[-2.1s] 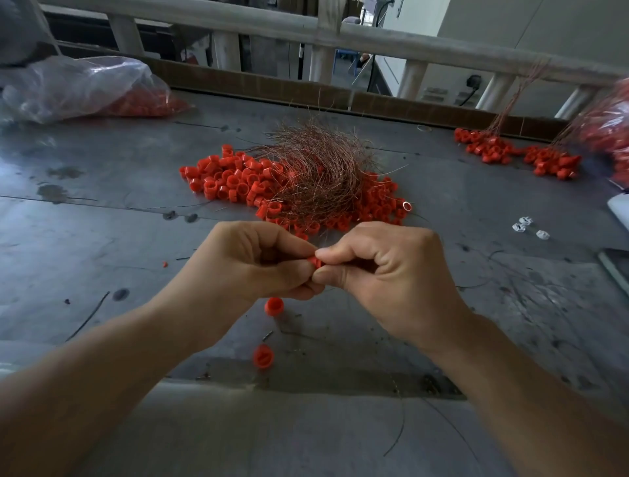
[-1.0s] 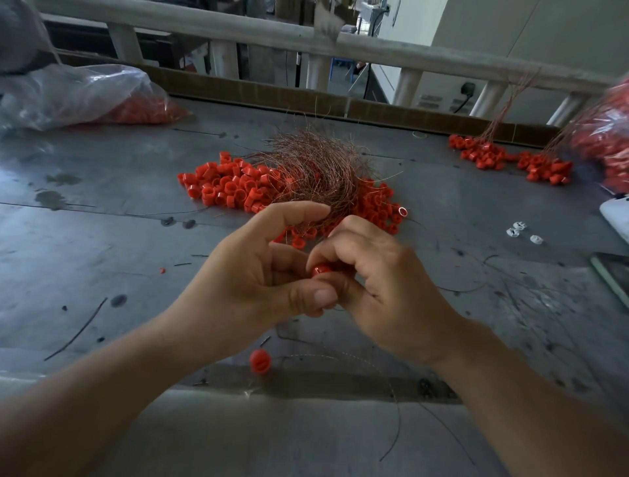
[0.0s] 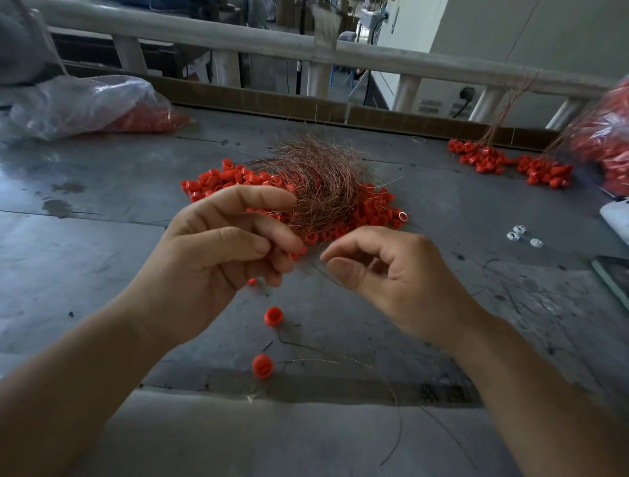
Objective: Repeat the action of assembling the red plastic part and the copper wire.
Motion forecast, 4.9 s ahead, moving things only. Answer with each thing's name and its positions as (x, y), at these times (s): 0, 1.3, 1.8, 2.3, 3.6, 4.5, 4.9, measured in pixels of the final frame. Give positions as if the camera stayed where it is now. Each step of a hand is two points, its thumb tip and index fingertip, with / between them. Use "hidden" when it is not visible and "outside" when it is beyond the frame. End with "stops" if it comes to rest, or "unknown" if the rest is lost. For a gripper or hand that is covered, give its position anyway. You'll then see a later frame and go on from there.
red plastic cap: hidden hidden (266, 242) hidden (305, 246) (313, 252) (310, 252)
left hand: (272, 272)/(301, 212) (269, 247)/(280, 221) (276, 246)/(273, 231) (256, 253)/(255, 248) (313, 275)/(329, 239) (303, 274)/(334, 239) (302, 276)/(333, 238)
right hand: (315, 268)/(310, 258) (319, 331)/(314, 331) (328, 269)/(325, 267) (322, 262)/(317, 263) (326, 242)/(327, 244) (327, 251)/(328, 257) (329, 248)/(328, 256)

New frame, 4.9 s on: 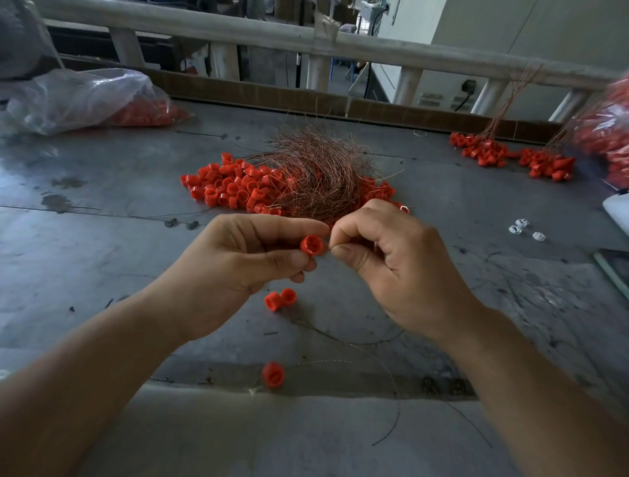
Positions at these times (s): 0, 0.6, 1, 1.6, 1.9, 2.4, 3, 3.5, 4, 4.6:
red plastic cap: (312, 245) (314, 249) (314, 250) (318, 258) (321, 271) (318, 267) (315, 257) (310, 252) (308, 256) (310, 260)
thin copper wire: (328, 249) (328, 253) (327, 254) (331, 272) (351, 304) (352, 300) (347, 290) (334, 277) hidden hidden
small red plastic insert: hidden hidden hidden hidden hidden hidden (363, 224) (326, 243) (315, 255) (314, 260)
left hand: (304, 270)/(334, 231) (305, 266)/(338, 236) (306, 269)/(335, 234) (304, 277)/(335, 251) (314, 288)/(339, 262) (317, 285)/(336, 258) (319, 276)/(333, 249) (314, 270)/(327, 251) (306, 271)/(324, 255) (305, 276)/(320, 262)
right hand: (330, 242)/(329, 249) (325, 249)/(327, 253) (327, 257)/(323, 259) (312, 282)/(334, 261) (382, 231)/(382, 239) (397, 218)/(395, 219) (357, 219)/(351, 214) (325, 256)/(320, 232) (303, 268)/(305, 247) (303, 271)/(305, 254)

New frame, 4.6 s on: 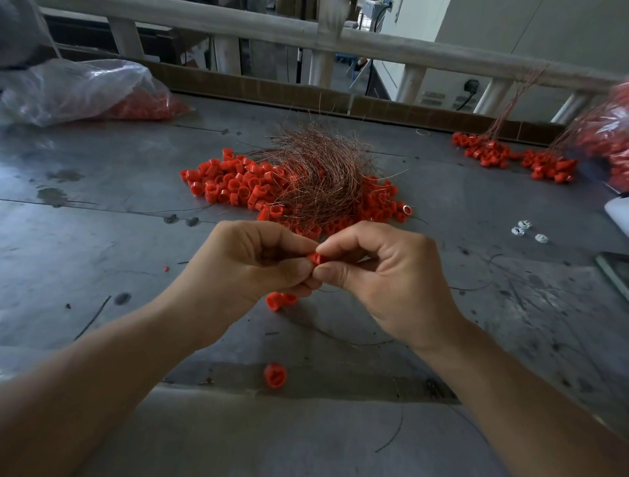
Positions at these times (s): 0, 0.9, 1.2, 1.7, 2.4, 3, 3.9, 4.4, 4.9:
red plastic cap: (313, 260) (325, 279) (328, 281) (313, 272) (290, 258) (286, 283) (281, 318) stops
thin copper wire: hidden (331, 344) (319, 375) (322, 374) (317, 374) (346, 368) (388, 375) stops
red plastic seal with copper wire: (275, 301) (275, 301) (275, 301) (275, 301) (275, 301) (277, 308) (251, 328) stops
left hand: (309, 277)/(325, 262) (336, 295)/(336, 254) (335, 312)/(344, 234) (342, 300)/(339, 236) (283, 266)/(313, 247) (313, 319)/(328, 313) (252, 235)/(260, 203) (254, 230)/(263, 225) (285, 233)/(298, 219)
right hand: (306, 271)/(309, 254) (305, 292)/(301, 277) (319, 291)/(310, 281) (300, 291)/(299, 277) (326, 273)/(325, 274) (327, 297)/(320, 295) (317, 290)/(326, 290) (322, 281)/(331, 285) (373, 213)/(385, 166)

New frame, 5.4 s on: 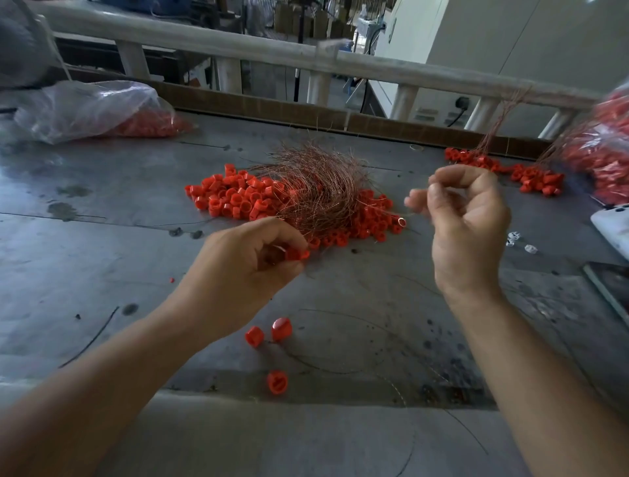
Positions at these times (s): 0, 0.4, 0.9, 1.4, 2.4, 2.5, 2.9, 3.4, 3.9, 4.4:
red plastic cap: (298, 254) (302, 253) (308, 248) (316, 250) (319, 253) (321, 253) (322, 257) (318, 263) (321, 263) (316, 260)
thin copper wire: (398, 205) (377, 198) (333, 235) (335, 250) (337, 256) (336, 257) (336, 268) (368, 333) (372, 331) (367, 325)
left hand: (300, 266)/(312, 251) (306, 278)/(317, 250) (315, 271)/(332, 230) (305, 273)/(335, 229) (316, 270)/(336, 234) (312, 271)/(336, 237) (316, 273)/(336, 248) (310, 279)/(332, 257) (314, 280)/(337, 259) (307, 276)/(331, 259)
right hand: (432, 182)/(437, 173) (388, 198)/(389, 183) (338, 240)/(327, 226) (332, 252)/(337, 230) (331, 257)/(349, 240) (320, 261)/(353, 239) (317, 276)/(345, 255) (389, 237)/(385, 225) (384, 237)/(383, 237) (356, 233)/(343, 233)

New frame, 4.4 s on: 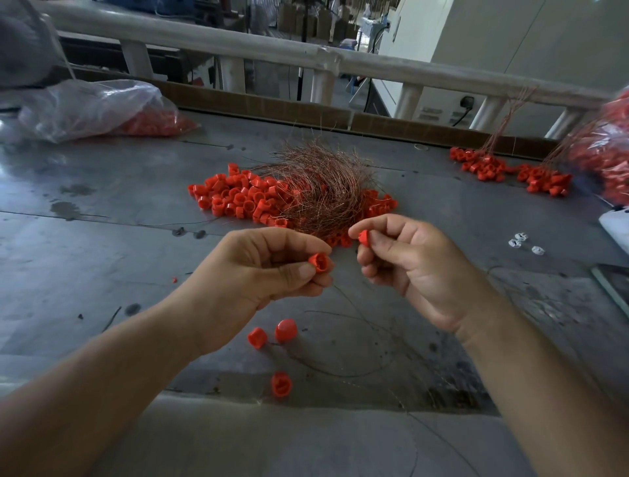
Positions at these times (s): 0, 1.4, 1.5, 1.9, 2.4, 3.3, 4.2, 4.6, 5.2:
red plastic cap: (287, 328) (287, 328) (287, 328) (287, 328) (287, 328) (287, 328) (287, 328) (287, 328) (289, 344)
red plastic cap: (319, 263) (315, 267) (315, 268) (317, 270) (321, 271) (326, 288) (295, 251) hidden hidden
thin copper wire: (371, 329) (370, 365) (370, 365) (373, 365) (371, 362) (359, 396) (325, 268) (318, 402) (324, 414)
small red plastic insert: (364, 237) (320, 267) (322, 268) (322, 270) (325, 271) hidden hidden hidden hidden
left hand: (311, 278)/(335, 262) (312, 283)/(328, 266) (313, 283)/(334, 272) (315, 285)/(326, 270) (318, 287)/(333, 280) (346, 312)/(343, 238) (302, 250)/(313, 220) (297, 302)/(316, 296) (303, 311)/(304, 322)
right hand: (360, 235)/(347, 235) (312, 279)/(309, 252) (313, 278)/(311, 252) (313, 279)/(315, 257) (315, 279)/(318, 250) (311, 296)/(313, 296) (316, 273)/(323, 276) (330, 292)/(337, 300) (317, 318)/(308, 313)

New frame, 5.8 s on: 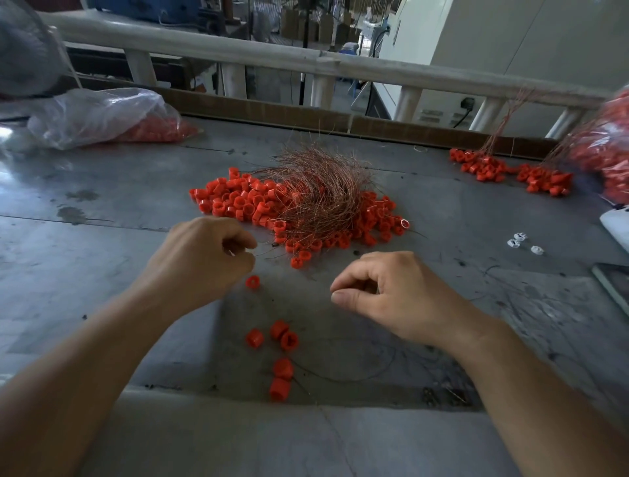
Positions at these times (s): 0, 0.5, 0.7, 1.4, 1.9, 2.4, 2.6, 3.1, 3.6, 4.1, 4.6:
red plastic cap: hidden hidden hidden hidden (293, 267) (293, 270) (294, 259) (299, 256) (305, 252) (311, 248) (313, 249)
thin copper wire: hidden hidden hidden hidden hidden (372, 223) (370, 218) (308, 274) (329, 254) (349, 241) (338, 240)
left hand: (245, 251)/(258, 237) (257, 237)/(273, 182) (251, 233)/(268, 207) (249, 234)/(239, 231) (306, 283)/(307, 267) (306, 288)/(309, 271) (303, 268)/(321, 254) (332, 287)/(345, 253) (331, 260)/(337, 234) (308, 268)/(329, 243) (311, 272)/(329, 245)
right hand: (324, 294)/(324, 295) (318, 299)/(319, 300) (323, 293)/(323, 296) (331, 278)/(343, 287) (341, 258)/(343, 217) (372, 226)/(377, 214) (369, 219)/(376, 200) (312, 257)/(309, 258) (318, 255)/(313, 234) (351, 236)/(357, 245) (342, 239)/(342, 245)

